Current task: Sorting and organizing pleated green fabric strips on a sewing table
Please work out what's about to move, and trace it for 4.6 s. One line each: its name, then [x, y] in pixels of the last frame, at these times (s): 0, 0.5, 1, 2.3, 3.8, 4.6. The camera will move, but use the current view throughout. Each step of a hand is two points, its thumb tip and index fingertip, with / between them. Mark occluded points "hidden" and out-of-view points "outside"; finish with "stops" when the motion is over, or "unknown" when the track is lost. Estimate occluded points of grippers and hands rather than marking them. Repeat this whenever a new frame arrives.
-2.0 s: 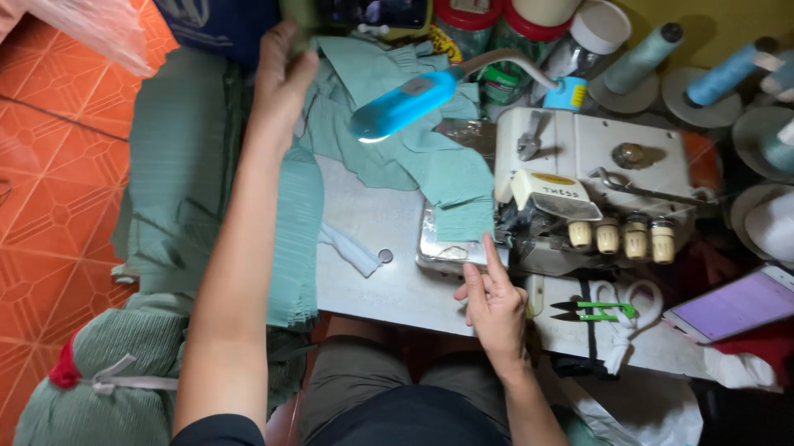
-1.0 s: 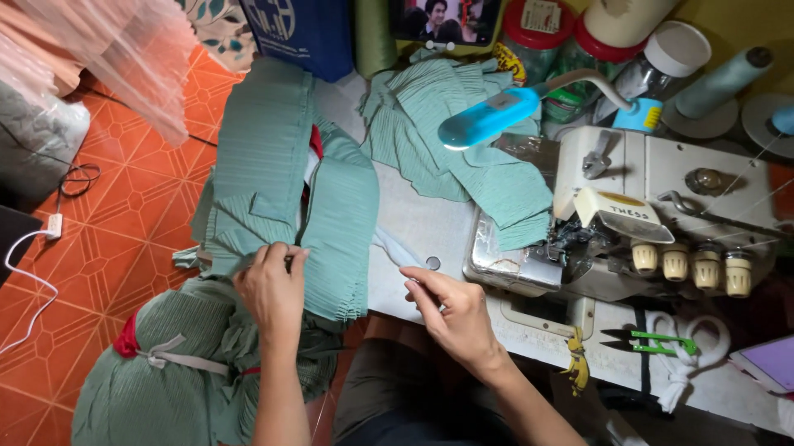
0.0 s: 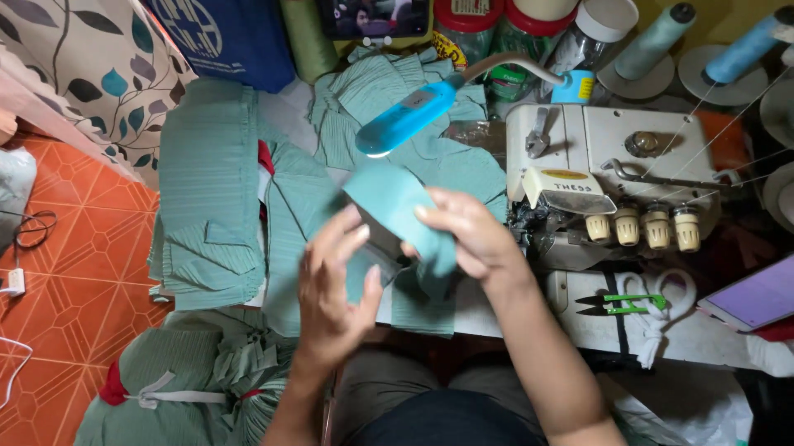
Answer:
pleated green fabric strip: [399, 204] [444, 330] [478, 301] [473, 282] [422, 162] [416, 194]
left hand: [373, 264]/[363, 233] [433, 281]/[432, 276] [498, 232]/[482, 232] [494, 208]/[491, 158] [323, 62]/[327, 75] [377, 294]/[372, 301]
right hand: [416, 214]/[398, 206] [461, 347]/[436, 334] [481, 318]/[466, 296] [479, 337]/[510, 303] [492, 275]/[502, 246] [461, 301]/[456, 277]

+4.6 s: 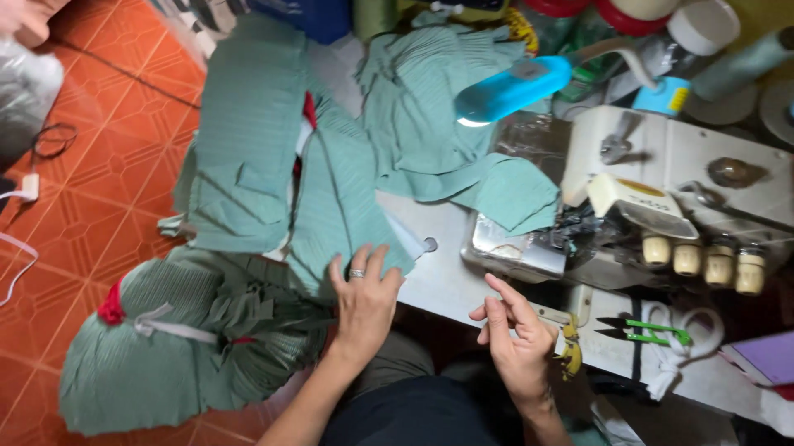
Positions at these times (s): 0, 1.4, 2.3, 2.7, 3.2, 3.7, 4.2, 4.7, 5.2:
pleated green fabric strip: [341, 198] [505, 358] [522, 300] [523, 301] [522, 261] [525, 235] [540, 210] [528, 153] [525, 149]
left hand: [400, 275]/[393, 281] [521, 313]/[534, 319] [547, 231]/[538, 227] [539, 274]/[555, 210] [542, 204]/[550, 144] [531, 138]/[522, 105] [527, 297]/[546, 226] [535, 231]/[545, 163] [524, 176]/[525, 126]
right hand: [490, 301]/[489, 276] [478, 386]/[479, 354] [498, 331]/[493, 309] [503, 333]/[500, 312] [502, 327]/[508, 303] [515, 330]/[551, 302] [519, 315]/[542, 289] [535, 284]/[544, 257] [530, 276]/[545, 246]

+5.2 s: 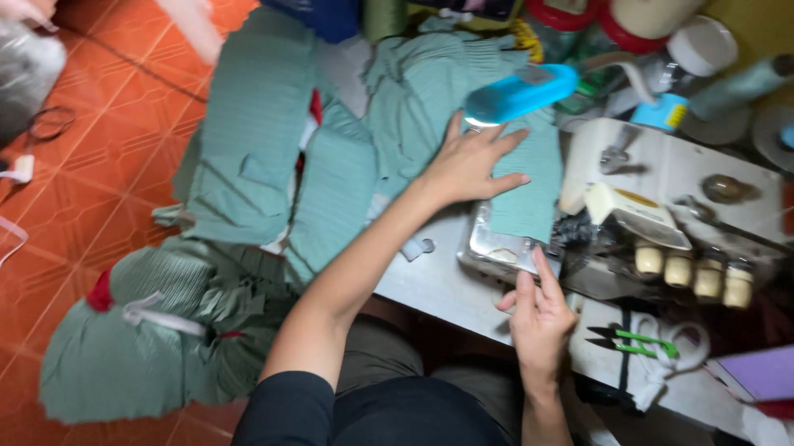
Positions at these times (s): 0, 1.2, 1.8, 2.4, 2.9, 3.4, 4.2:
pleated green fabric strip: [337, 186] [337, 186] [394, 166] [464, 251] [473, 307] [509, 302] [515, 305]
left hand: [521, 181]/[525, 133] [334, 202]/[308, 196] [443, 228]/[438, 233] [420, 253]/[424, 209] [414, 272]/[412, 270] [543, 260]/[529, 251] [551, 268]/[548, 248]
right hand: [522, 279]/[538, 251] [436, 261]/[424, 249] [432, 129]/[383, 150] [408, 190]/[424, 213] [516, 337]/[505, 341] [493, 319]/[485, 301] [496, 327]/[494, 309]

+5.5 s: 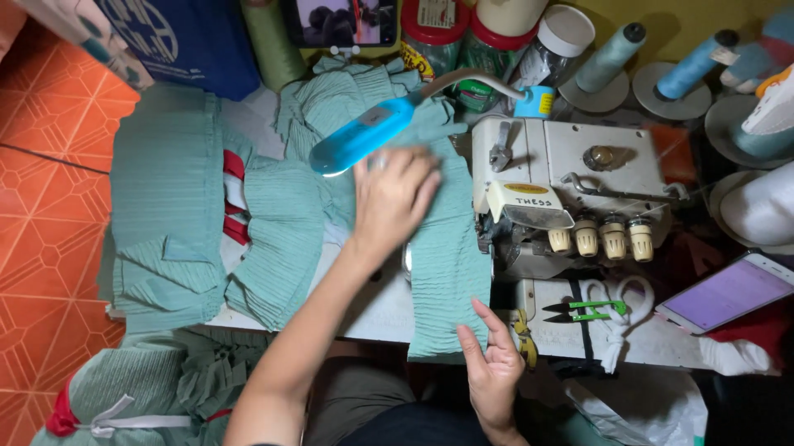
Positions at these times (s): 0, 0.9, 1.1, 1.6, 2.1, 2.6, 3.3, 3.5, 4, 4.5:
pleated green fabric strip: [447, 254] [441, 186] [434, 166] stops
pleated green fabric strip: [283, 223] [283, 223] [283, 223] [283, 223] [283, 223] [292, 267] [427, 350] [441, 319] [461, 312] [465, 306]
left hand: [440, 176]/[436, 165] [460, 235]/[455, 175] [455, 210]/[449, 153] [389, 183]/[391, 170] [242, 255]/[236, 260] [404, 402]/[401, 409] [438, 309]/[463, 304] [465, 260]/[478, 247] [455, 289]/[473, 262] [462, 293]/[471, 257]
right hand: [461, 329]/[475, 302] [467, 293]/[474, 268] [468, 284]/[473, 258] [450, 309]/[453, 276] [402, 327]/[394, 308] [393, 404]/[394, 374] [427, 367]/[432, 346] [446, 314]/[441, 302] [446, 331]/[440, 318] [452, 328]/[448, 317]

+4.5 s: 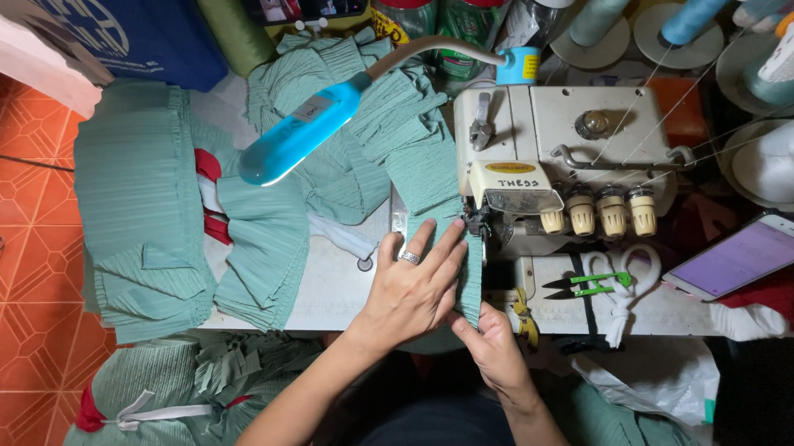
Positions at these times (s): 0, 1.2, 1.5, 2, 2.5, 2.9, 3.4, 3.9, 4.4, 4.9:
pleated green fabric strip: [462, 291] [442, 260] [437, 239] [429, 194] [430, 171] [423, 147] [418, 142] [420, 149] stops
pleated green fabric strip: [267, 229] [267, 229] [267, 229] [267, 229] [267, 229] [267, 229] [267, 229] [267, 229] [238, 217] [277, 244]
left hand: [454, 282]/[462, 243] [450, 194]/[442, 142] [441, 154]/[426, 110] [457, 289]/[457, 243] [455, 244]/[448, 176] [441, 186]/[429, 124] [420, 143]/[405, 106] [248, 233]/[241, 223] [194, 247]/[198, 249] [388, 314]/[391, 323]
right hand: [450, 314]/[445, 303] [447, 325]/[487, 284] [448, 326]/[465, 292] [454, 314]/[470, 283] [456, 301]/[471, 272] [461, 270]/[463, 242] [458, 281]/[463, 251] [415, 320]/[410, 293] [394, 309]/[382, 292] [279, 281]/[284, 247]

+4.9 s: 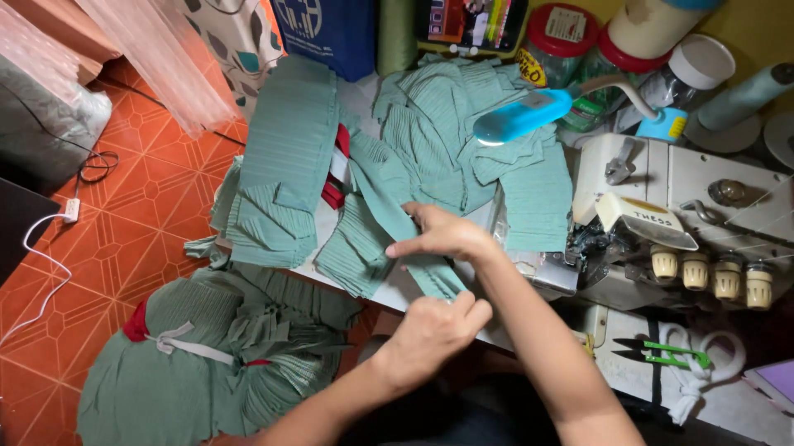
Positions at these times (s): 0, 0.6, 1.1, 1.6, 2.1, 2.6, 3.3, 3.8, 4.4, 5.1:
pleated green fabric strip: [391, 217] [431, 193] [466, 307] [524, 308] [535, 321] [526, 309] [524, 290] [543, 252] [536, 215] [527, 163]
left hand: [468, 308]/[470, 317] [367, 143]/[384, 127] [470, 232]/[467, 239] [566, 267]/[566, 252] [540, 291]/[565, 270] [552, 276]/[559, 237] [563, 215]/[558, 212] [553, 277]/[563, 217] [549, 196]/[554, 147] [518, 138]/[517, 115]
right hand: [385, 248]/[389, 223] [473, 230]/[461, 221] [492, 344]/[479, 319] [508, 332]/[496, 322] [513, 340]/[502, 324] [512, 344]/[508, 326] [513, 348]/[562, 324] [529, 341]/[555, 318] [543, 301]/[555, 278] [528, 289]/[551, 255]

